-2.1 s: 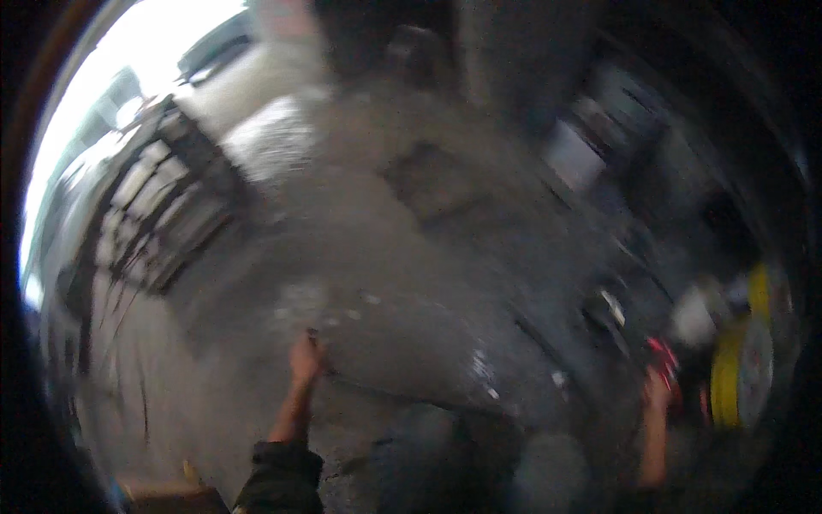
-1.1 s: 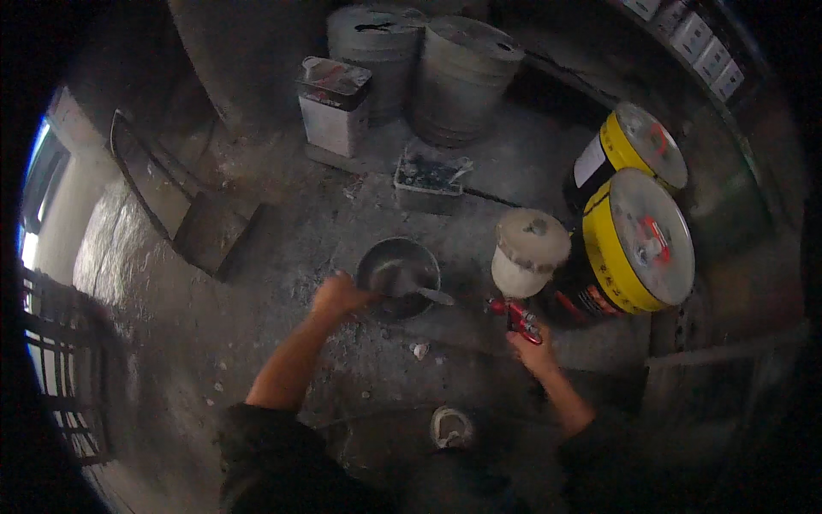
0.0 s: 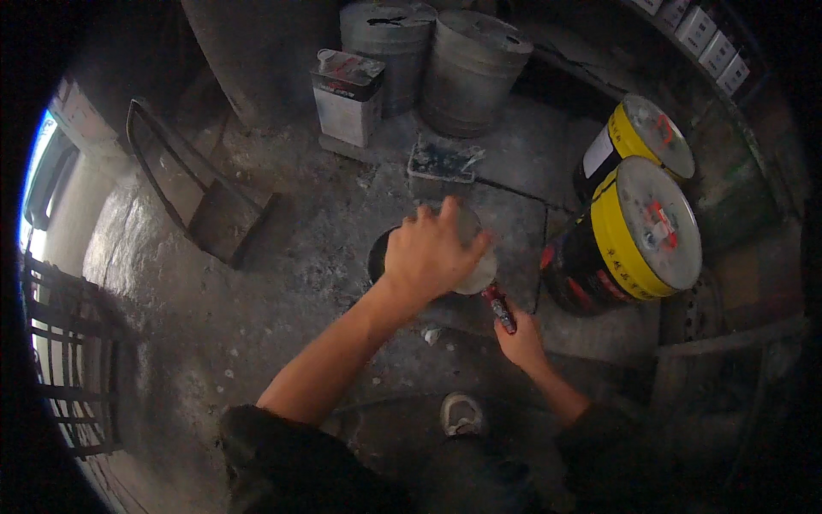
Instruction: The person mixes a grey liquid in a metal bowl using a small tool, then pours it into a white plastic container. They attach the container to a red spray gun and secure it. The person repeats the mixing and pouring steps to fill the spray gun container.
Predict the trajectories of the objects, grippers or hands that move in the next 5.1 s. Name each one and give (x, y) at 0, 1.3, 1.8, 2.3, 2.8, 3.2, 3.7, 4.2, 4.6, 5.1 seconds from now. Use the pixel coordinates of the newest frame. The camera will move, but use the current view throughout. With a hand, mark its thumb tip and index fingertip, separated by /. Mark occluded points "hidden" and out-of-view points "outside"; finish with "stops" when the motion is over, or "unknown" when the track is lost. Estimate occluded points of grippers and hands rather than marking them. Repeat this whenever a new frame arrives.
red spray gun with white cup: (492, 294) (518, 225) (516, 240) (514, 255) stops
round plastic cup lid: (459, 240) (400, 250) (390, 252) (385, 262) (395, 263) (403, 263) stops
flat paintbrush: (436, 272) (436, 272) (436, 272) (436, 272) (450, 247) (433, 270) (430, 274) (428, 271) (431, 271) (427, 266)
left hand: (481, 242)/(456, 208) (395, 257)/(404, 242) (379, 252)/(374, 245) (372, 256)/(367, 253) (382, 265)/(371, 255) (391, 275)/(384, 245) (381, 262)/(381, 231) (377, 264)/(383, 234) (385, 268)/(386, 237) (386, 271)/(386, 234)
right hand: (496, 322)/(501, 299) (541, 266)/(527, 230) (515, 273)/(526, 245) (506, 275)/(518, 253) (439, 250)/(448, 249) (427, 281)/(435, 275) (430, 286)/(434, 273) stops

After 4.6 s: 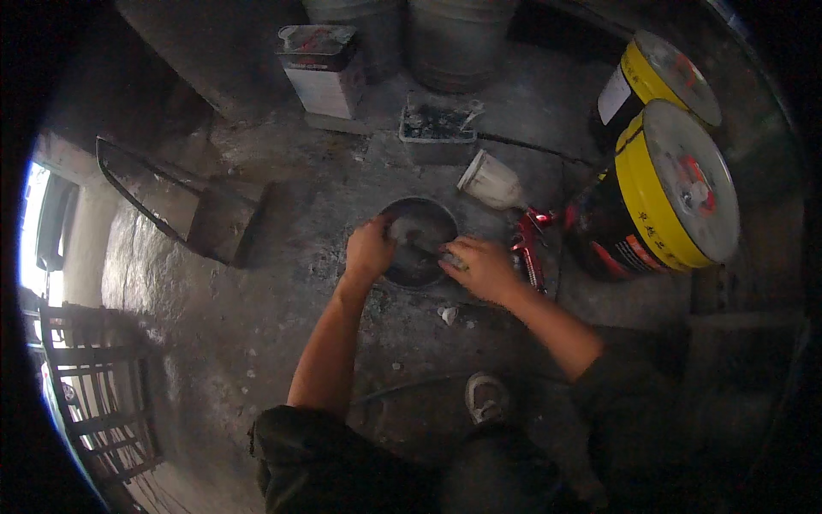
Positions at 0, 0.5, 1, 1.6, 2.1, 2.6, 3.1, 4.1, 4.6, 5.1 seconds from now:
round plastic cup lid: (408, 236) (408, 234) (407, 232) (412, 237) (427, 230) (415, 238) (409, 241) (411, 232) stops
flat paintbrush: (435, 252) (430, 246) (434, 244) (439, 236) (478, 236) (479, 217) (446, 254) (434, 233) (452, 240) (460, 224)
left hand: (391, 247)/(388, 213) (392, 250)/(387, 209) (386, 246)/(388, 215) (407, 245)/(410, 217) (418, 243)/(415, 214) (400, 235)/(397, 220) (388, 240)/(385, 220) (393, 250)/(387, 222) (393, 237)/(387, 244) (390, 235)/(388, 228)
right hand: (443, 263)/(446, 248) (441, 268)/(444, 251) (449, 267)/(445, 247) (462, 238)/(466, 224) (467, 242)/(475, 232) (487, 219)/(490, 216) (460, 247)/(454, 251) (455, 225)/(451, 228) (456, 241)/(463, 243) (473, 219)/(472, 225)

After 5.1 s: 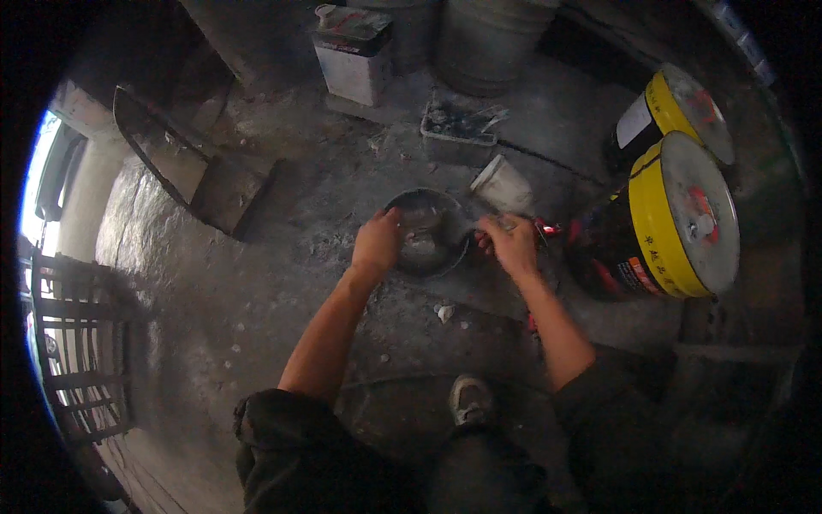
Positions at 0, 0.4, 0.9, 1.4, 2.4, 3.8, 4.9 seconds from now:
flat paintbrush: (467, 225) (476, 214) (465, 226) (434, 250) (437, 250) (440, 247) (445, 247)
left hand: (396, 227)/(395, 220) (400, 233)/(403, 223) (392, 233)/(397, 216) (392, 238)/(401, 202) (403, 230)/(417, 196) (402, 240)/(407, 207) (405, 229)/(405, 194)
right hand: (480, 221)/(478, 227) (494, 204)/(491, 208) (470, 230)/(475, 228) (440, 260)/(445, 248) (446, 261)/(448, 245) stops

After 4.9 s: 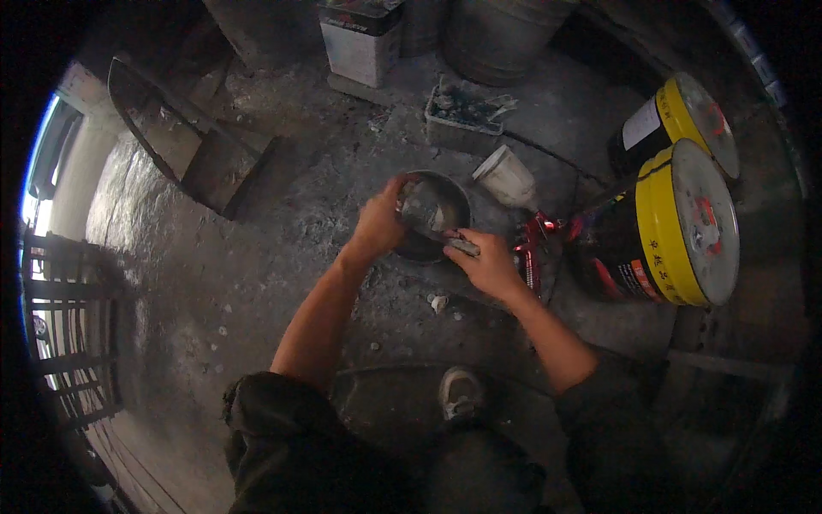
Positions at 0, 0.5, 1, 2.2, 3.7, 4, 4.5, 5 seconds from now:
flat paintbrush: (444, 235) (444, 233) (447, 215) (495, 222) (451, 231) (440, 238) (447, 228) (466, 226)
left hand: (404, 214)/(406, 178) (390, 216)/(407, 185) (387, 221)/(405, 191) (406, 222)/(403, 198) (410, 220)/(412, 186) (394, 218)/(397, 190) (392, 210)/(398, 189) (391, 218)/(403, 198)
right hand: (451, 251)/(451, 232) (453, 245)/(452, 227) (451, 232)/(454, 219) (531, 244)/(523, 234) (453, 245)/(458, 233) (448, 252)/(455, 234) (454, 247)/(460, 231) (465, 235)/(473, 225)

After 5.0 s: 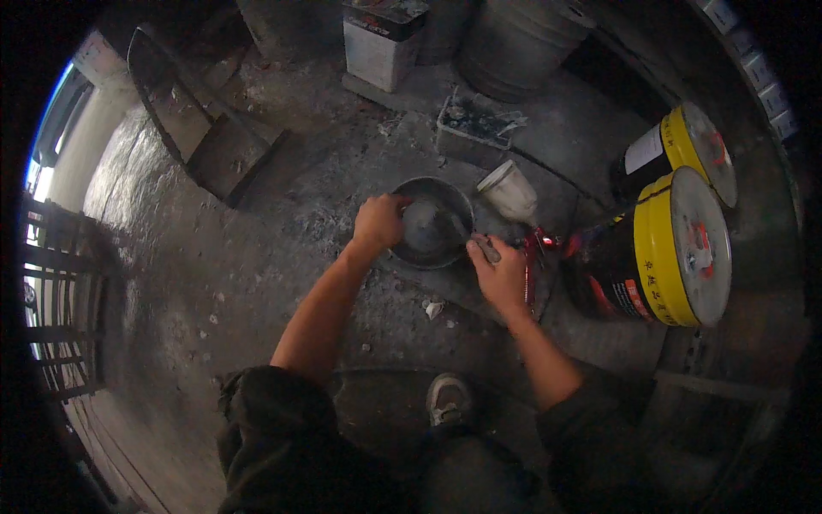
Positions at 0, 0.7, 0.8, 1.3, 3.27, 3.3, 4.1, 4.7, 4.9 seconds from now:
flat paintbrush: (469, 235) (461, 229) (451, 230) (444, 223) (454, 224) (455, 223) (484, 238) (451, 239) (451, 243)
left hand: (394, 221)/(409, 202) (392, 212)/(400, 190) (392, 216)/(398, 190) (392, 221)/(404, 191) (391, 224)/(408, 199) (392, 225)/(409, 200) (403, 219)/(411, 199) (403, 225)/(412, 195) (416, 227)/(422, 184)
right hand: (468, 244)/(475, 235) (466, 232)/(468, 230) (465, 238)/(463, 240) (466, 223)/(461, 225) (460, 232)/(458, 236) (464, 225)/(460, 230) (492, 232)/(494, 238) (454, 248)/(463, 244) (456, 254)/(461, 244)

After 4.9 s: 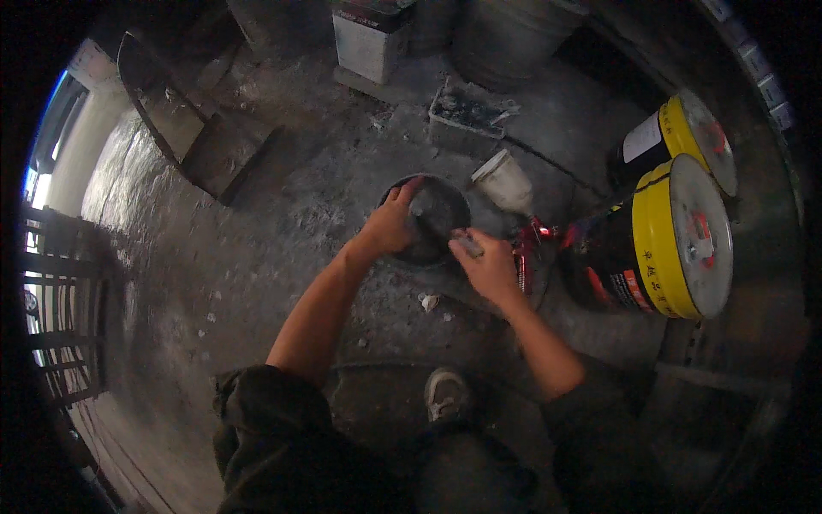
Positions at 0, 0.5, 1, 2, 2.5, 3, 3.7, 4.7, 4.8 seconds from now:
red spray gun with white cup: (534, 229) (534, 229) (534, 229) (534, 229) (534, 229) (534, 229) (534, 229) (522, 208) (476, 196)
round plastic cup lid: (429, 212) (431, 213) (432, 207) (422, 213) (422, 218) (421, 205) (358, 224) (348, 222) (348, 222)
flat paintbrush: (448, 235) (455, 230) (458, 231) (442, 234) (459, 212) (458, 226) (411, 245) stops
left hand: (413, 220)/(419, 176) (416, 218)/(416, 183) (413, 212)/(411, 177) (393, 217)/(412, 186) (398, 223)/(415, 189) (393, 192)/(414, 166) (337, 233)/(328, 218) (441, 252)/(443, 232) (465, 266)/(467, 251)
right hand: (453, 246)/(458, 236) (458, 246)/(463, 235) (461, 241)/(463, 233) (451, 245)/(452, 232) (465, 224)/(467, 218) (474, 237)/(481, 225) (466, 279)/(465, 237) (490, 309)/(498, 298) (444, 310)/(457, 292)

